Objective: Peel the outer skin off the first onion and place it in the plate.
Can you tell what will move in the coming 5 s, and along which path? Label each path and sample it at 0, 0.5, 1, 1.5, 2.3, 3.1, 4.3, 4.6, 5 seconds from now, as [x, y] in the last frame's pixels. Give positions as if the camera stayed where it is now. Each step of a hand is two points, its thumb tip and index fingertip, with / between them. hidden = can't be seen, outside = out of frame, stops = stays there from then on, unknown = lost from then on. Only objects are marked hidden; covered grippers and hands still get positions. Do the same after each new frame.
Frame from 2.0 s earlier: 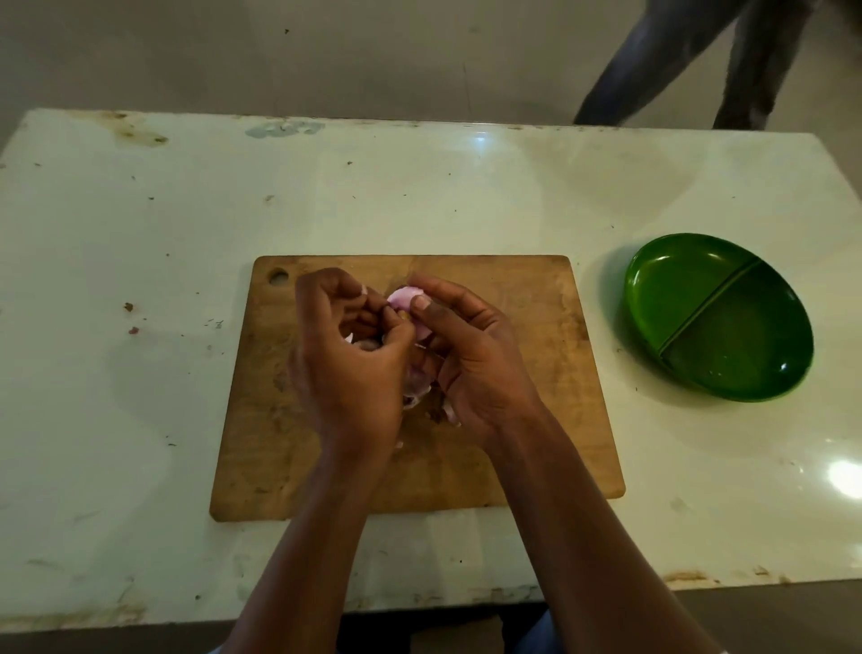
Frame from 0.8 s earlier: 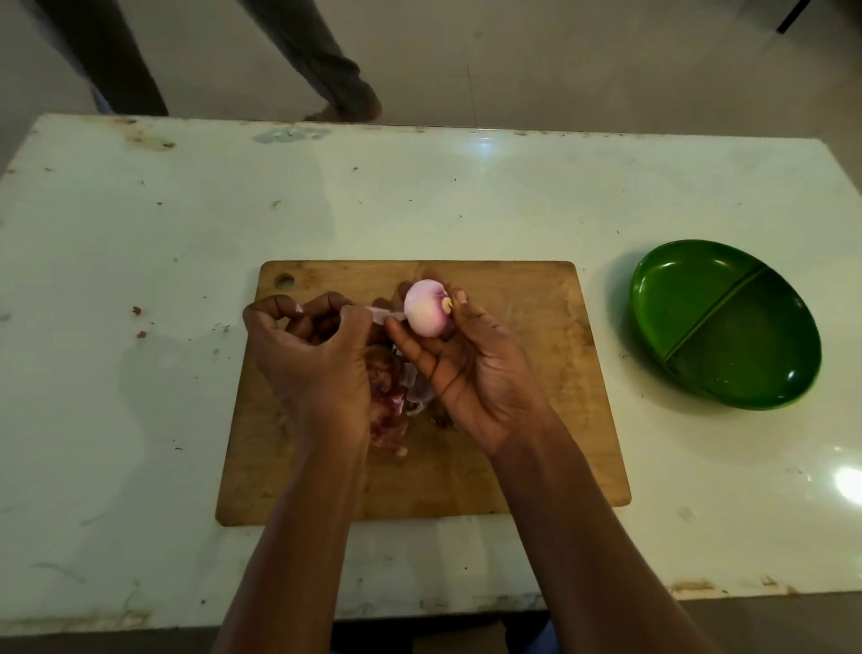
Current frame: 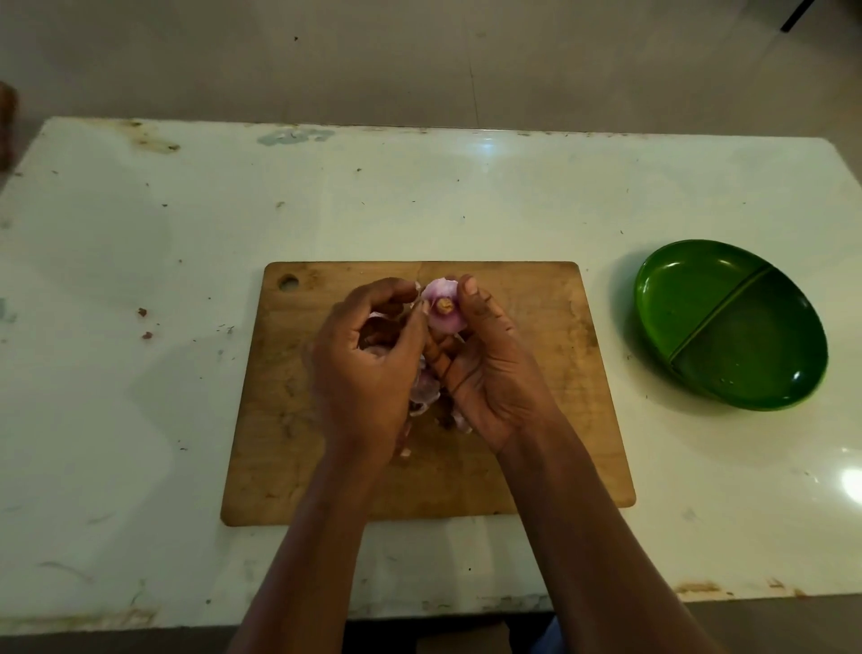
small red onion: [443, 306] [442, 307] [422, 310] [422, 311] [413, 316] [453, 301] [426, 316] [423, 319] [459, 321]
left hand: [425, 300]/[404, 277] [425, 307]/[409, 284] [407, 312]/[378, 279] [406, 306]/[354, 297] [384, 292]/[335, 290] [366, 295]/[370, 276] [400, 301]/[377, 288] [381, 289]/[366, 282] [369, 290]/[366, 281]
right hand: [459, 292]/[436, 287] [449, 298]/[431, 292] [425, 310]/[413, 289] [429, 318]/[421, 288] [429, 312]/[404, 292] [478, 292]/[442, 281] [444, 306]/[417, 293] [446, 303]/[411, 290] [470, 292]/[424, 286]

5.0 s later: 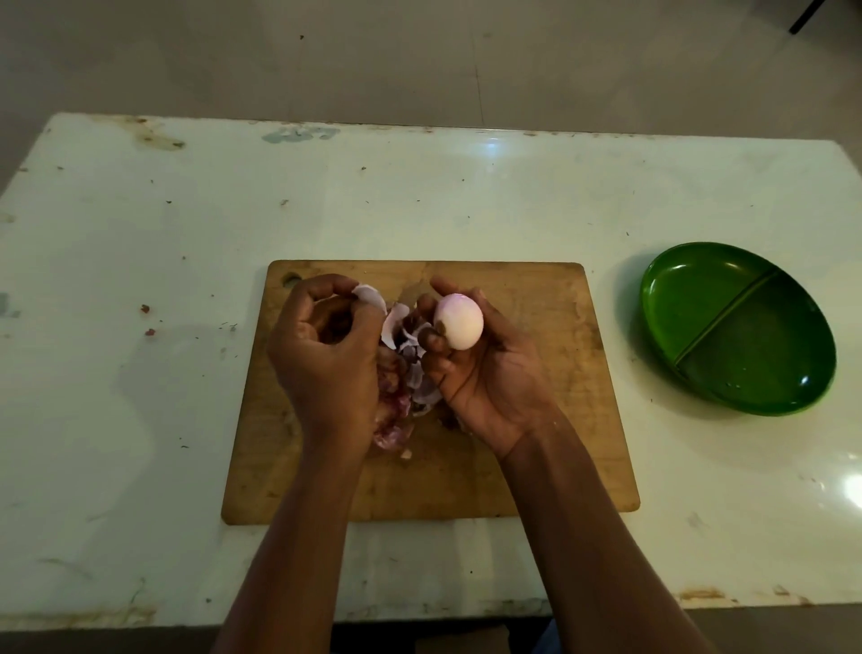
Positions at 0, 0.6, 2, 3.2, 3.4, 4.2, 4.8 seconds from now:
small red onion: [458, 321] [463, 313] [439, 300] [425, 311] [425, 310] [443, 300] [432, 302]
left hand: [367, 289]/[364, 280] [462, 312]/[438, 283] [416, 297]/[404, 274] [390, 313]/[392, 308] [392, 314]/[394, 309] [430, 309]/[409, 272] [407, 317]/[401, 313]
right hand: [470, 291]/[423, 285] [492, 279]/[435, 300] [433, 321]/[426, 272] [412, 339]/[415, 284] [410, 340]/[416, 285] [466, 284]/[424, 289] [443, 299]/[421, 282]

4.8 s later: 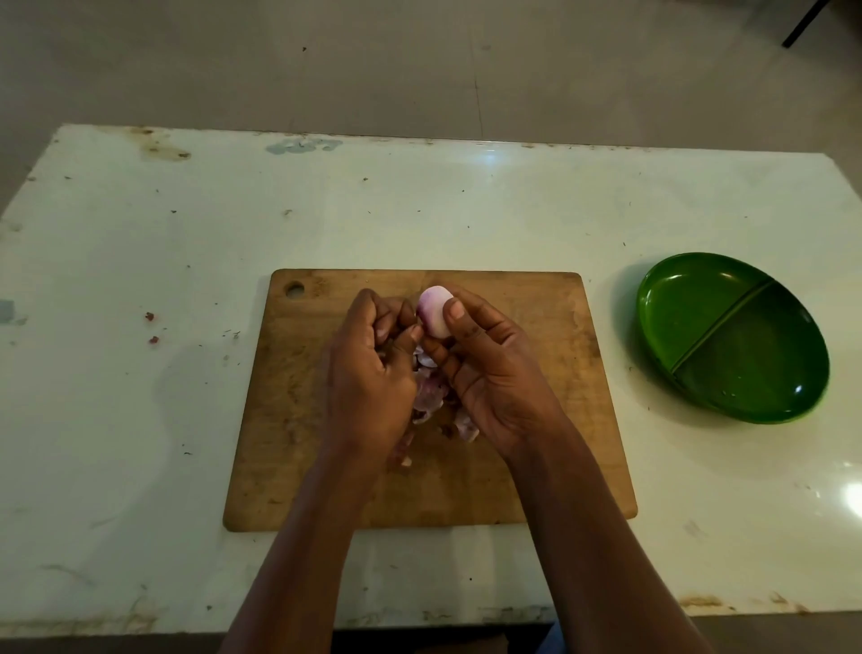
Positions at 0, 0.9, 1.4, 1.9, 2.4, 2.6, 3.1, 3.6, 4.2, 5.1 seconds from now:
small red onion: [436, 312] [416, 315] [470, 290] [443, 306] [435, 310] [436, 311] [435, 312] [434, 307] [460, 337] [464, 345]
left hand: [412, 326]/[406, 322] [383, 349]/[395, 330] [402, 311]/[399, 301] [415, 301]/[403, 279] [410, 314]/[400, 297] [409, 313]/[400, 294] [421, 320]/[403, 295] [411, 313]/[391, 289] [468, 339]/[454, 286] [475, 349]/[454, 295]
right hand: [447, 309]/[425, 292] [390, 333]/[424, 286] [485, 284]/[464, 274] [469, 291]/[427, 297] [451, 299]/[428, 295] [450, 299]/[429, 295] [447, 298]/[429, 295] [446, 298]/[429, 296] [473, 294]/[435, 331] [469, 303]/[441, 354]

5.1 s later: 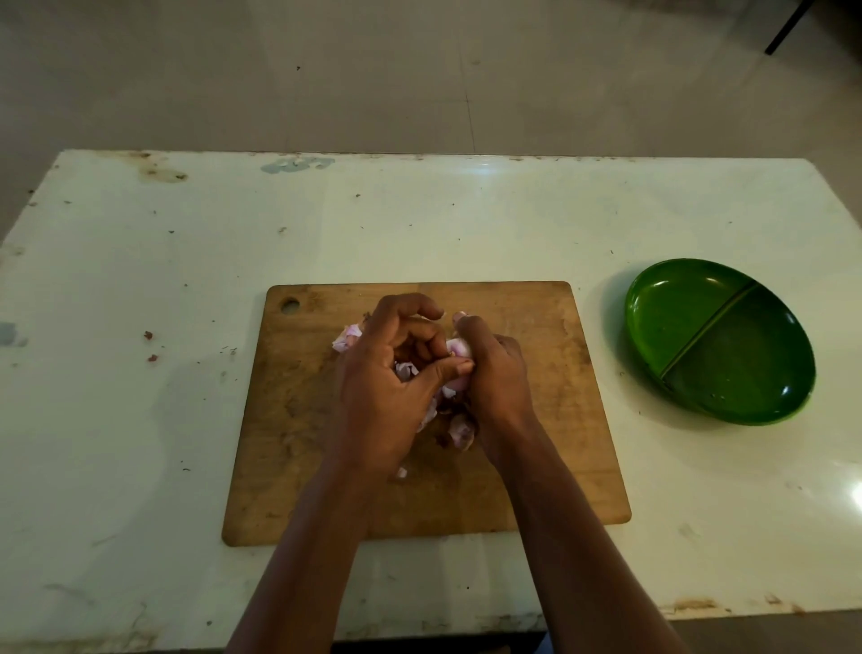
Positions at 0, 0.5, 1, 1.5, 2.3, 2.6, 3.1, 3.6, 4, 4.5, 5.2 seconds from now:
small red onion: [457, 356] [455, 355] [450, 342] [458, 335] [448, 337] [453, 322] [444, 312] [432, 321] [451, 320] [457, 311] [443, 324]
left hand: [467, 359]/[444, 308] [463, 352]/[447, 327] [436, 340]/[426, 346] [445, 341]/[425, 287] [420, 347]/[420, 339] [407, 325]/[400, 327] [422, 321]/[409, 296] [408, 330]/[387, 319] [399, 325]/[393, 327] [414, 320]/[401, 301] [436, 328]/[420, 302]
right hand: [461, 315]/[435, 365] [456, 325]/[432, 361] [469, 301]/[426, 351] [478, 285]/[429, 321] [447, 295]/[433, 322] [446, 306]/[442, 300] [449, 314]/[439, 287] [429, 332]/[424, 298] [419, 340]/[452, 307] [473, 296]/[447, 293] [454, 314]/[427, 302]

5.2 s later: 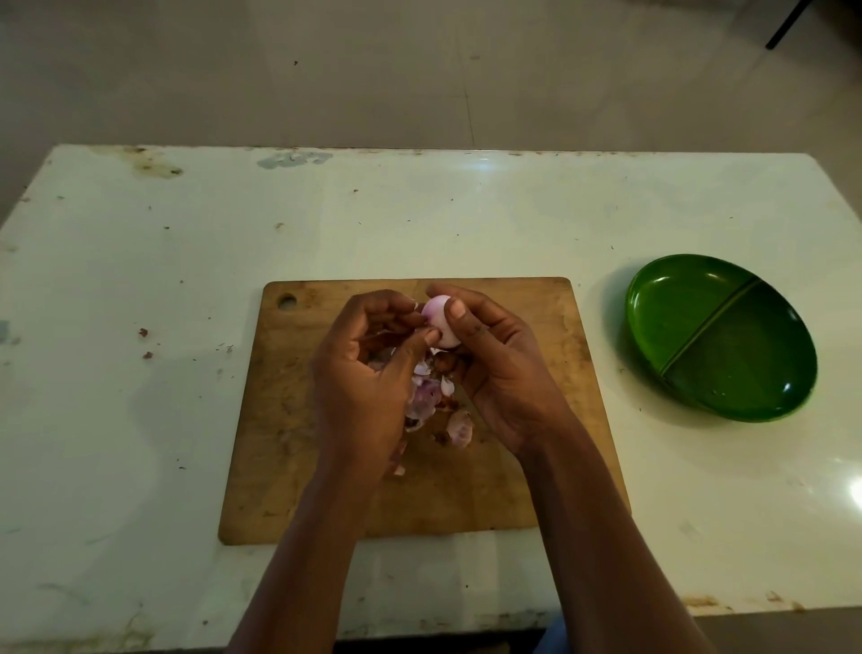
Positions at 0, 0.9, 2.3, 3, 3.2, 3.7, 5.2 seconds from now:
small red onion: [442, 321] [458, 312] [433, 318] [427, 324] [418, 326] [416, 327] [449, 316]
left hand: [434, 325]/[418, 299] [405, 322]/[400, 331] [418, 325]/[375, 291] [396, 331]/[366, 308] [383, 331]/[372, 310] [380, 325]/[382, 309] [415, 313]/[402, 292]
right hand: [452, 310]/[425, 299] [447, 308]/[451, 290] [435, 323]/[426, 294] [414, 353]/[424, 306] [406, 354]/[417, 308] [435, 315]/[403, 300] [474, 295]/[430, 298]

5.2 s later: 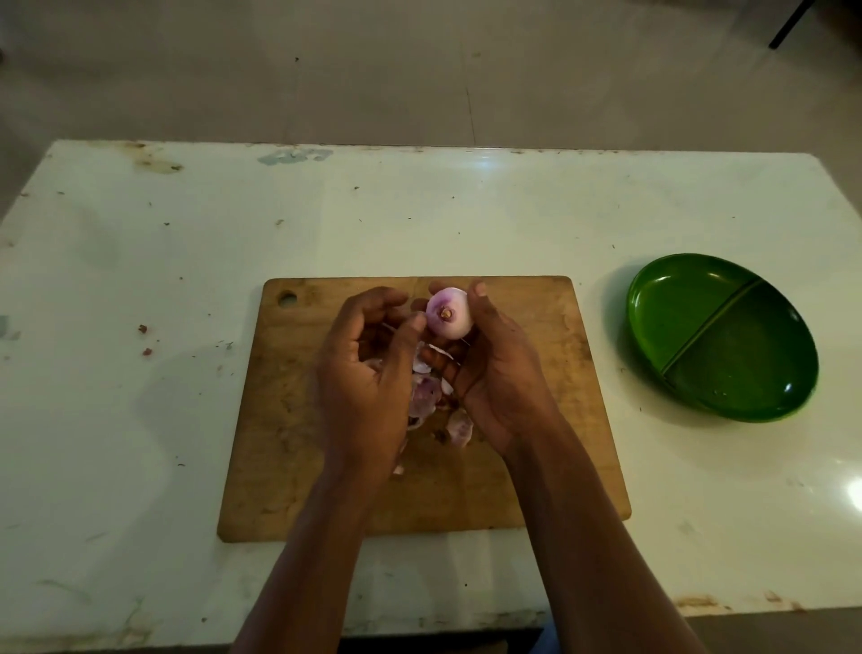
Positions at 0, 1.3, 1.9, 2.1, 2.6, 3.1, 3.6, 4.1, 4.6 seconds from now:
small red onion: [450, 313] [453, 306] [455, 308] [439, 312] [431, 321] [414, 313] [414, 317] [414, 314] [443, 303]
left hand: [416, 310]/[402, 289] [364, 332]/[394, 340] [360, 297]/[376, 288] [340, 311]/[327, 277] [428, 324]/[406, 298] [403, 310]/[378, 299] [399, 325]/[370, 313] [382, 307]/[358, 341] [410, 317]/[385, 267]
right hand: [475, 293]/[431, 296] [458, 300]/[452, 282] [473, 297]/[448, 296] [434, 310]/[438, 285] [406, 341]/[420, 298] [408, 328]/[410, 286] [403, 345]/[405, 287] [410, 332]/[407, 287] [444, 316]/[440, 276]

